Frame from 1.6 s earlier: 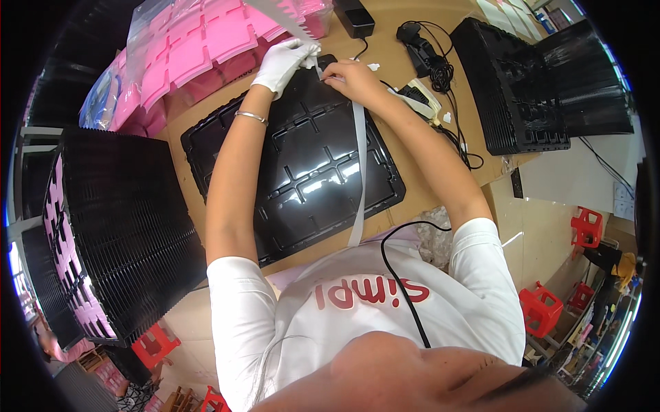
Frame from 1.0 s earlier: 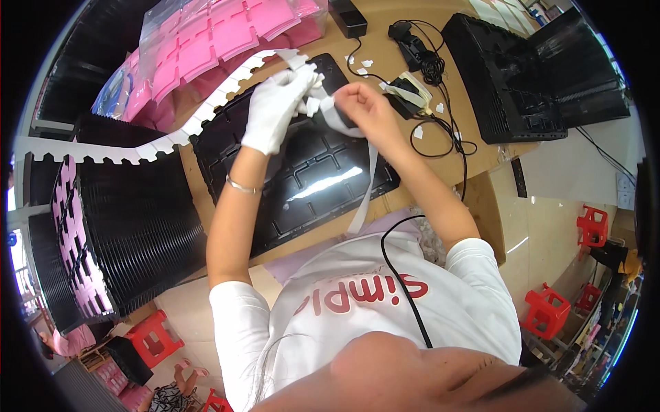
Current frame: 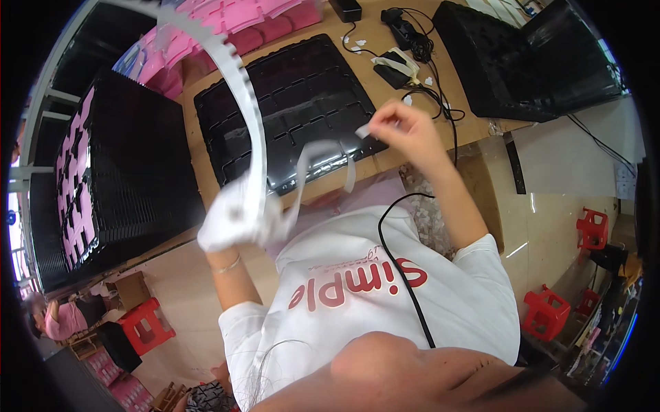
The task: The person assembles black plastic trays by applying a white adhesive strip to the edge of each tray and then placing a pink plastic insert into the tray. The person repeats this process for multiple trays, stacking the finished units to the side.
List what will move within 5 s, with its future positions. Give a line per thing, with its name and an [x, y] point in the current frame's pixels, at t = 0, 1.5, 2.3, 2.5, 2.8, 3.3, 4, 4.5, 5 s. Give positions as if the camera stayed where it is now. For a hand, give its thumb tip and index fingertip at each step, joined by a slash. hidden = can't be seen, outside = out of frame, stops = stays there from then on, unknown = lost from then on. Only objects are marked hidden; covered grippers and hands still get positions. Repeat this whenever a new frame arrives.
white notched adhesive strip: [243, 93] [232, 99] [186, 112] stops
pink slotted insert sheet: hidden hidden hidden hidden [232, 8] [227, 17] [226, 12] [248, 36] [277, 102]
left hand: [265, 222]/[262, 211] [294, 180]/[294, 171] [226, 206]/[223, 197] [203, 148]/[199, 139] [244, 68]/[241, 65] [240, 70]/[239, 67] [207, 57]/[222, 52] [193, 90]/[200, 88] [230, 173]/[234, 197]
right hand: [371, 130]/[371, 125] [372, 144]/[375, 141] [481, 180]/[486, 180] [465, 68]/[469, 61] [248, 22]/[245, 9] [252, 25]/[248, 18] outside [302, 26]/[304, 26] [357, 130]/[368, 132]

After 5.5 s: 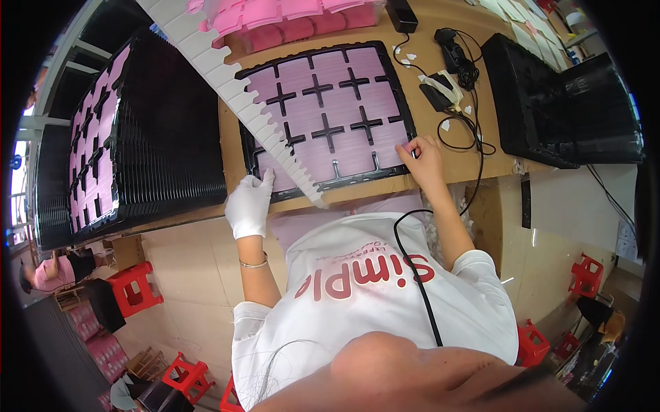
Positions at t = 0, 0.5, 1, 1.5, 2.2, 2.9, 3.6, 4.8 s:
black plastic tray: [324, 119] [324, 119] [324, 119] [329, 129] [124, 140] [91, 143] stops
pink slotted insert sheet: [324, 115] [324, 114] [324, 114] [327, 125] [123, 140] [90, 143] stops
stack of black plastic trays: [521, 103] [521, 103] [521, 103] [521, 103] [521, 103] [521, 103] [521, 103] [535, 126]
left hand: [273, 176]/[261, 194] [274, 105]/[267, 84] [284, 156]/[280, 138] [255, 196]/[231, 200] [45, 226]/[33, 224] [128, 172]/[110, 146] [339, 74]/[345, 70] [524, 60]/[526, 87]
right hand: [399, 150]/[408, 149] [352, 73]/[356, 54] [395, 141]/[390, 120] [408, 173]/[407, 166] [416, 159]/[410, 142] [399, 160]/[396, 144] [564, 186]/[561, 182] [580, 196]/[566, 181]

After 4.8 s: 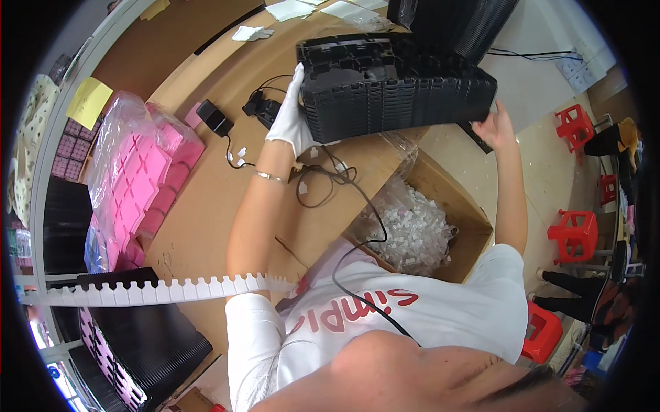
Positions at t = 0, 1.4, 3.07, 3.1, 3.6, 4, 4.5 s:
stack of black plastic trays: [392, 91] [223, 269] [214, 243] stops
black plastic tray: hidden [224, 262] [213, 241] stops
clear plastic wrap: [356, 14] [356, 14] [389, 48] [394, 50] [417, 216] [396, 217] hidden
left hand: [302, 67]/[337, 80] [206, 347]/[206, 342] [184, 329]/[180, 319] [184, 329]/[181, 319] [178, 320]/[175, 309] [179, 322]/[177, 309] [188, 351]/[174, 346]
right hand: [496, 97]/[472, 99] [273, 193]/[263, 199] [403, 70]/[405, 58] [413, 68]/[411, 58] [399, 262]/[398, 267] [430, 203]/[441, 193] [316, 181]/[310, 170]

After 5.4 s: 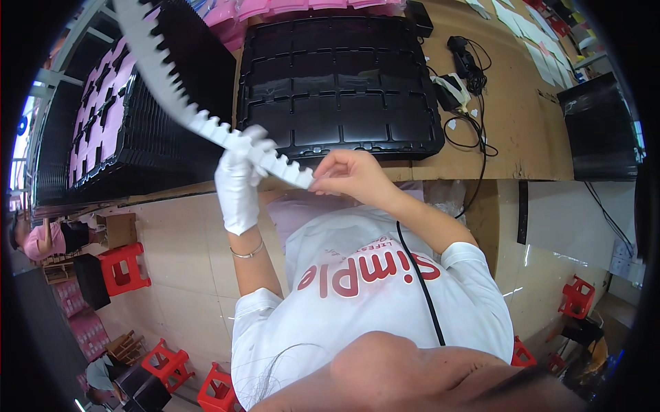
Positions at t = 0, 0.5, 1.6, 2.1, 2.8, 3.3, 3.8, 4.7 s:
white notched adhesive strip: [191, 116] [167, 122] [191, 89] [173, 116] [188, 124] [203, 115] [175, 122] [178, 77]
left hand: [241, 141]/[257, 130] [235, 129]/[242, 131] [251, 129]/[249, 124] [228, 118]/[240, 122] [226, 139]/[231, 140] [239, 138]/[241, 138] [228, 131]/[239, 133] [257, 122]/[261, 127]
right hand: [318, 185]/[317, 177] [320, 171]/[314, 160] [275, 40]/[279, 37] [289, 106]/[284, 114] [271, 132]/[273, 126] [270, 132]/[274, 127] [292, 139]/[279, 147] [391, 32]/[394, 30]

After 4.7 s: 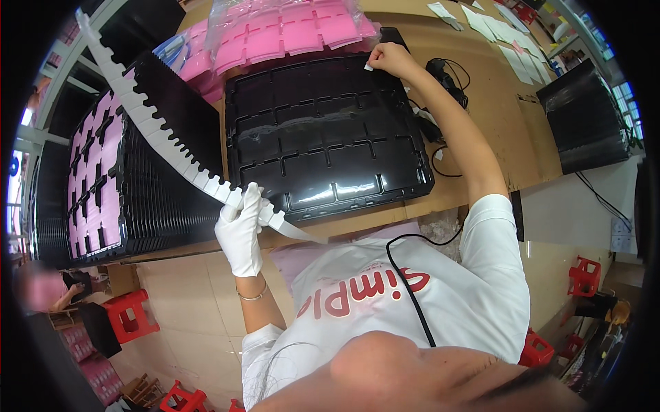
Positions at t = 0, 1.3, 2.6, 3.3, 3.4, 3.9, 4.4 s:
white notched adhesive strip: [165, 144] [228, 118] [224, 101] stops
pink slotted insert sheet: hidden hidden hidden [283, 35] [285, 32] [300, 49] [319, 95]
left hand: [252, 186]/[256, 189] [316, 177]/[314, 180] [227, 209]/[216, 193] [226, 168]/[224, 157] [241, 146]/[243, 137] [222, 80]/[233, 78] [244, 135]/[231, 123]
right hand: [370, 65]/[373, 62] [402, 170]/[405, 165] [507, 186]/[510, 183] [297, 45]/[301, 40] [302, 36]/[307, 33] [352, 36]/[365, 33] [401, 97]/[408, 89]

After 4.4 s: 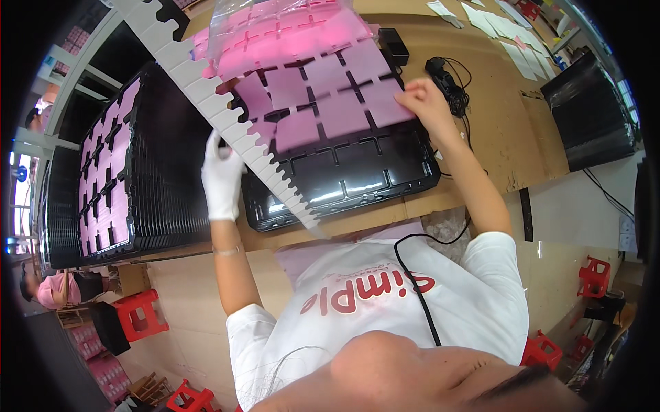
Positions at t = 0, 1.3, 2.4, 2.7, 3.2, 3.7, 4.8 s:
white notched adhesive strip: [222, 113] [222, 113] [222, 113] [222, 113] [222, 113] [222, 113] [213, 156]
black plastic tray: [338, 152] [338, 152] [326, 134] [263, 137] [107, 168] [104, 183] [104, 183]
pink slotted insert sheet: [318, 99] [330, 133] [325, 130] [263, 126] [107, 164] [101, 183] [101, 183]
left hand: [245, 141]/[232, 129] [266, 112]/[268, 95] [252, 192]/[228, 185] [155, 199]/[137, 181] [65, 241]/[66, 236] [135, 220]/[126, 196] [260, 182]/[257, 177]
right hand: [397, 97]/[405, 88] [360, 81]/[358, 63] [425, 160]/[421, 127] [469, 155]/[459, 119] [463, 159]/[452, 134] [434, 169]/[423, 138] [263, 105]/[263, 101]

